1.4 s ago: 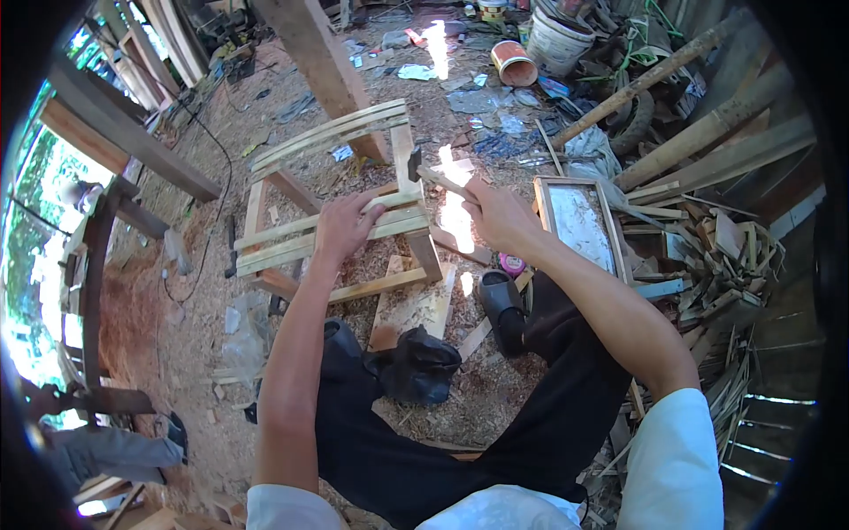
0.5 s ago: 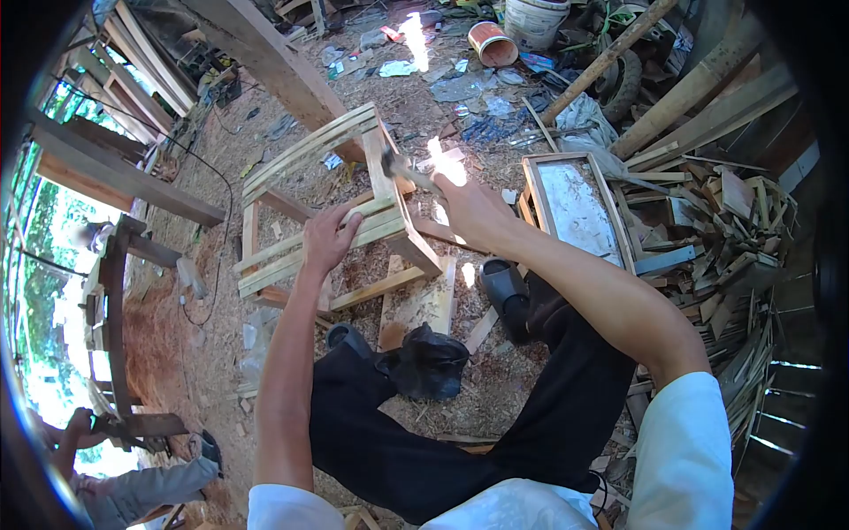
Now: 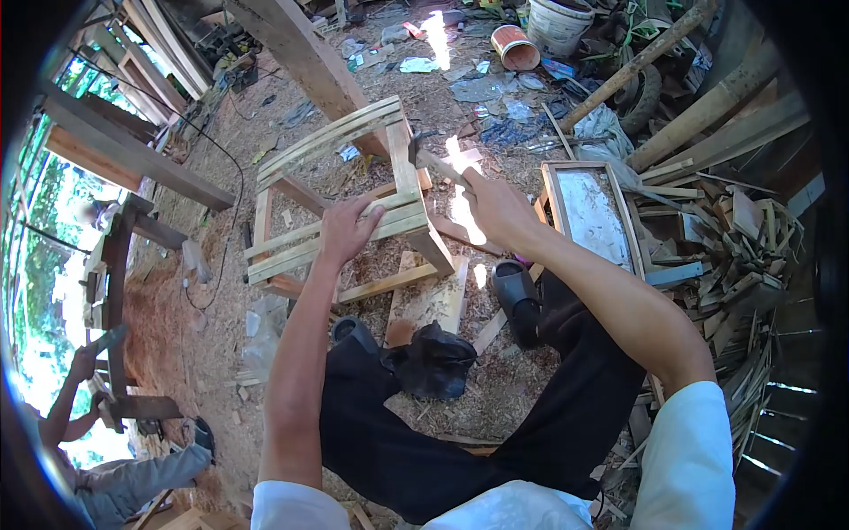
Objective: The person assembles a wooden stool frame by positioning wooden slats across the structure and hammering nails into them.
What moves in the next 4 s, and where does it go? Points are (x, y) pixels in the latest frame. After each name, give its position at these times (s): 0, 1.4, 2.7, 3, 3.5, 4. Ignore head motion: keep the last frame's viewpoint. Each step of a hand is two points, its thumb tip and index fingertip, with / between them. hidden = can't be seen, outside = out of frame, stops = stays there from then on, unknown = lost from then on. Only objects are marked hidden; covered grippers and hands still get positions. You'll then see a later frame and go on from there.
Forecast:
wooden-handled hammer: (451, 174) (449, 196) (454, 197) (471, 248) (460, 257) (432, 194)
wooden stool frame: (350, 199) (340, 205) (328, 211) (337, 202) (330, 209) (331, 213)
left hand: (380, 210)/(373, 202) (381, 209)/(371, 213) (375, 206)/(370, 211) (367, 201)/(364, 213) stops
right hand: (468, 198)/(474, 194) (463, 211)/(470, 206) (458, 213)/(473, 208) (451, 218)/(456, 227) (442, 233)/(447, 244) (443, 217)/(455, 210)

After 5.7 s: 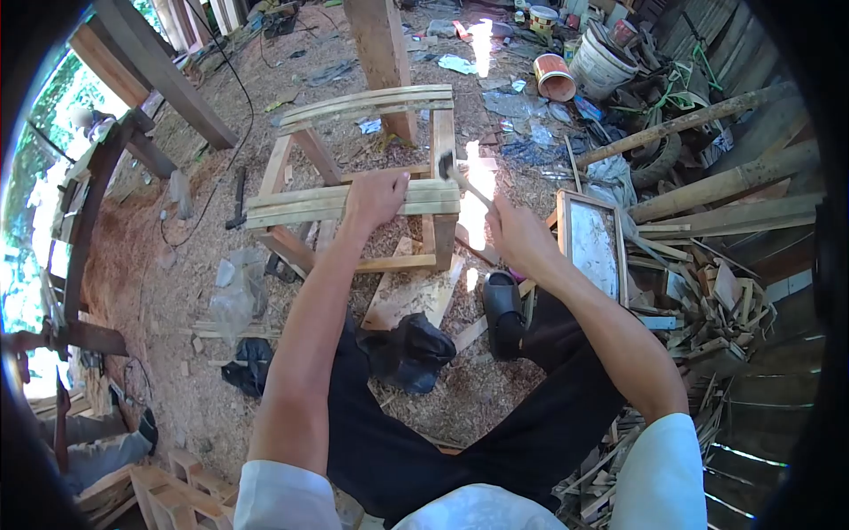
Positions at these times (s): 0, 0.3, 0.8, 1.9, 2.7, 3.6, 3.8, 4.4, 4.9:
wooden-handled hammer: (479, 196) (483, 196) (492, 174) (484, 189) (476, 211) (491, 207) (475, 218) (463, 191) (482, 179)
narrow wooden slat: (352, 191) (352, 191) (352, 191) (352, 191) (345, 190) (349, 189) (345, 188) (341, 190) (357, 170)
left hand: (407, 175)/(398, 185) (406, 176)/(397, 187) (405, 178)/(395, 187) (408, 176)/(397, 186) (404, 175)/(395, 188) (404, 174)/(396, 189) (404, 171)/(396, 186) (264, 201)/(237, 197) (259, 180)/(266, 190)
right hand: (486, 212)/(503, 212) (490, 211)/(505, 211) (494, 203)/(505, 196) (486, 213)/(502, 214) (480, 226)/(495, 230) (493, 227)/(503, 233) (482, 237)/(495, 237) (443, 181)/(452, 187) (460, 158)/(467, 169)

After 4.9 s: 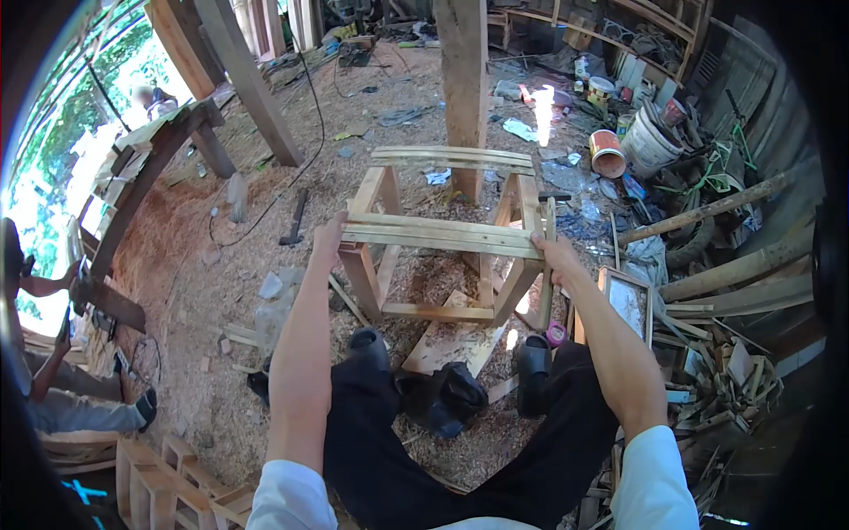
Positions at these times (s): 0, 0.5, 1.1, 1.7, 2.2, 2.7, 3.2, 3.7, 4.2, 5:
wooden-handled hammer: (549, 252) (583, 283) (572, 246) (503, 256) (488, 238) (535, 272) (501, 256) (506, 243) (519, 260) (506, 266)
wooden stool frame: (444, 225) (470, 250) (452, 242) (412, 243) (412, 240) (446, 238) (428, 237) (415, 227) stops
narrow wooden slat: (442, 224) (474, 265) (454, 249) (434, 249) (429, 237) (509, 233) (472, 230) (467, 206) stops
left hand: (343, 210)/(345, 221) (387, 230)/(389, 248) (377, 235)/(373, 239) (356, 245)/(342, 245) (388, 245)/(378, 265) (491, 242)/(474, 258) (421, 247)/(401, 263) (435, 236)/(425, 251) (471, 251)/(470, 248) (473, 248)/(470, 248)
right hand: (535, 231)/(537, 241) (569, 264)/(566, 272) (561, 234)/(561, 238) (489, 237)/(491, 245) (480, 215)/(477, 219) (525, 247)/(524, 250) (487, 245)/(489, 248) (492, 234)/(492, 233) (501, 263)/(504, 260) (490, 262)/(493, 261)

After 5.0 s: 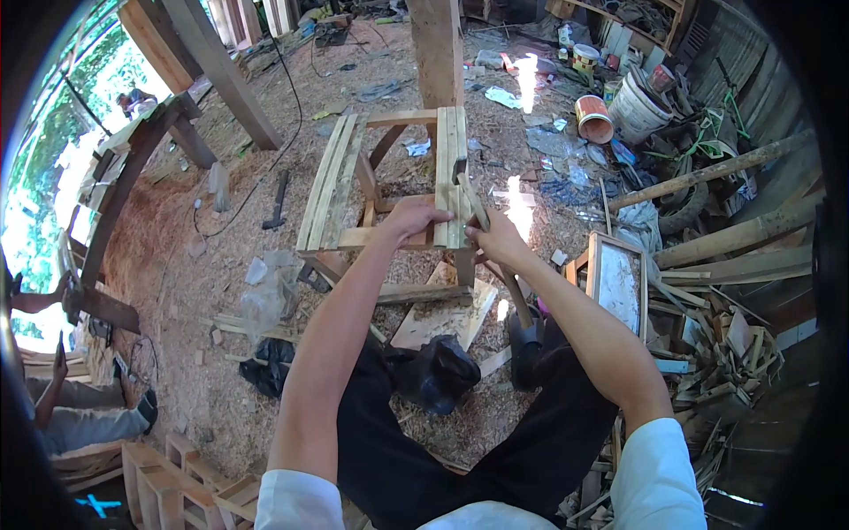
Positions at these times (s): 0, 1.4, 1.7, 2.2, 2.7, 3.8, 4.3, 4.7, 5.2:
wooden-handled hammer: (487, 232) (468, 228) (457, 213) (483, 213) (474, 232) (470, 243) (483, 228) (499, 244) (486, 241)
left hand: (451, 215)/(448, 216) (445, 241)/(422, 227) (446, 246)/(419, 228) (447, 243)/(424, 227) (449, 246)/(425, 228) stops
right hand: (469, 229)/(473, 228) (473, 244)/(486, 243) (467, 238)/(480, 238) (488, 243)/(500, 236) (484, 243)/(495, 242) (481, 249)/(494, 250) (486, 259)/(494, 254) (505, 259)/(516, 261) (498, 252)/(511, 254)

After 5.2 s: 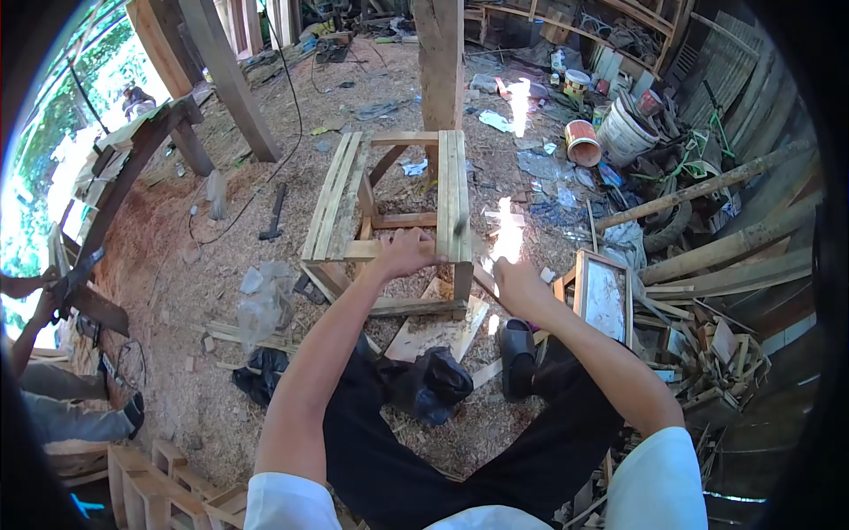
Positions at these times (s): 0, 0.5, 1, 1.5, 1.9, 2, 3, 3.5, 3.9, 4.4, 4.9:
wooden-handled hammer: (486, 253) (489, 233) (497, 241) (485, 237) (484, 238) (483, 238) (486, 235) (519, 231) (518, 231) (505, 232) (488, 227)
wooden stool frame: (391, 219) (391, 217) (395, 211) (396, 209) (398, 208) (398, 208) (396, 215) (416, 220) (419, 218) (405, 217) (393, 209)
narrow wooden slat: (443, 193) (444, 191) (444, 193) (444, 193) (445, 194) (444, 194) (445, 191) (466, 191) (468, 190) (457, 187) (440, 178)
left hand: (446, 261)/(426, 241) (447, 252)/(423, 236) (454, 203)/(445, 217) (446, 200)/(441, 214) (447, 193)/(438, 205) (445, 193)/(436, 205) (335, 233)/(306, 233) (366, 247)/(338, 238) (412, 254)/(402, 227) (393, 267)/(395, 239) (364, 233)/(364, 208)
right hand: (497, 263)/(508, 265) (490, 252)/(499, 250) (481, 219)/(479, 224) (459, 222)/(469, 228) (459, 223)/(469, 231) (460, 224)/(471, 233) (465, 224)/(476, 221) (500, 222)/(511, 216) (496, 223)/(506, 220) (482, 222)/(493, 220) (469, 207)/(474, 205)

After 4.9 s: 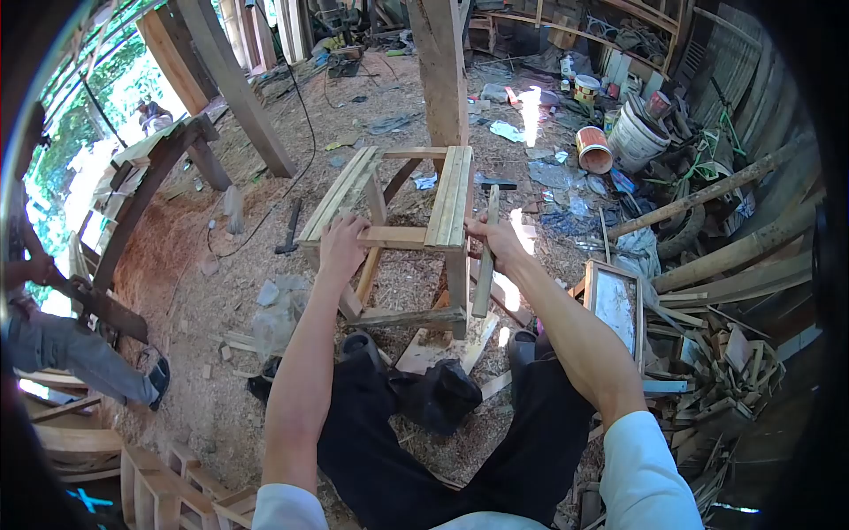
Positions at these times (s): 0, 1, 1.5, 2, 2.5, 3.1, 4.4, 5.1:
wooden-handled hammer: (488, 242) (490, 255) (500, 258) (501, 262) (500, 261) (517, 264) (511, 262) (493, 255)
wooden stool frame: (395, 227) (396, 232) (401, 238) (402, 238) (404, 237) (415, 235) (409, 236) (403, 238)
narrow wooden slat: (440, 195) (434, 208) (450, 214) stops
left hand: (369, 250)/(369, 226) (431, 238)/(427, 236) (425, 285)/(417, 260) (424, 288)/(419, 261) (452, 270)/(443, 253) (453, 271)/(440, 263) (464, 248)/(441, 258) (335, 248)/(316, 256)
right hand: (469, 223)/(474, 220) (467, 242)/(475, 238) (480, 242)/(486, 241) (481, 249)/(488, 246) (478, 251)/(486, 246) (497, 257)/(504, 249) (489, 254)/(496, 248) (471, 246)/(480, 241)

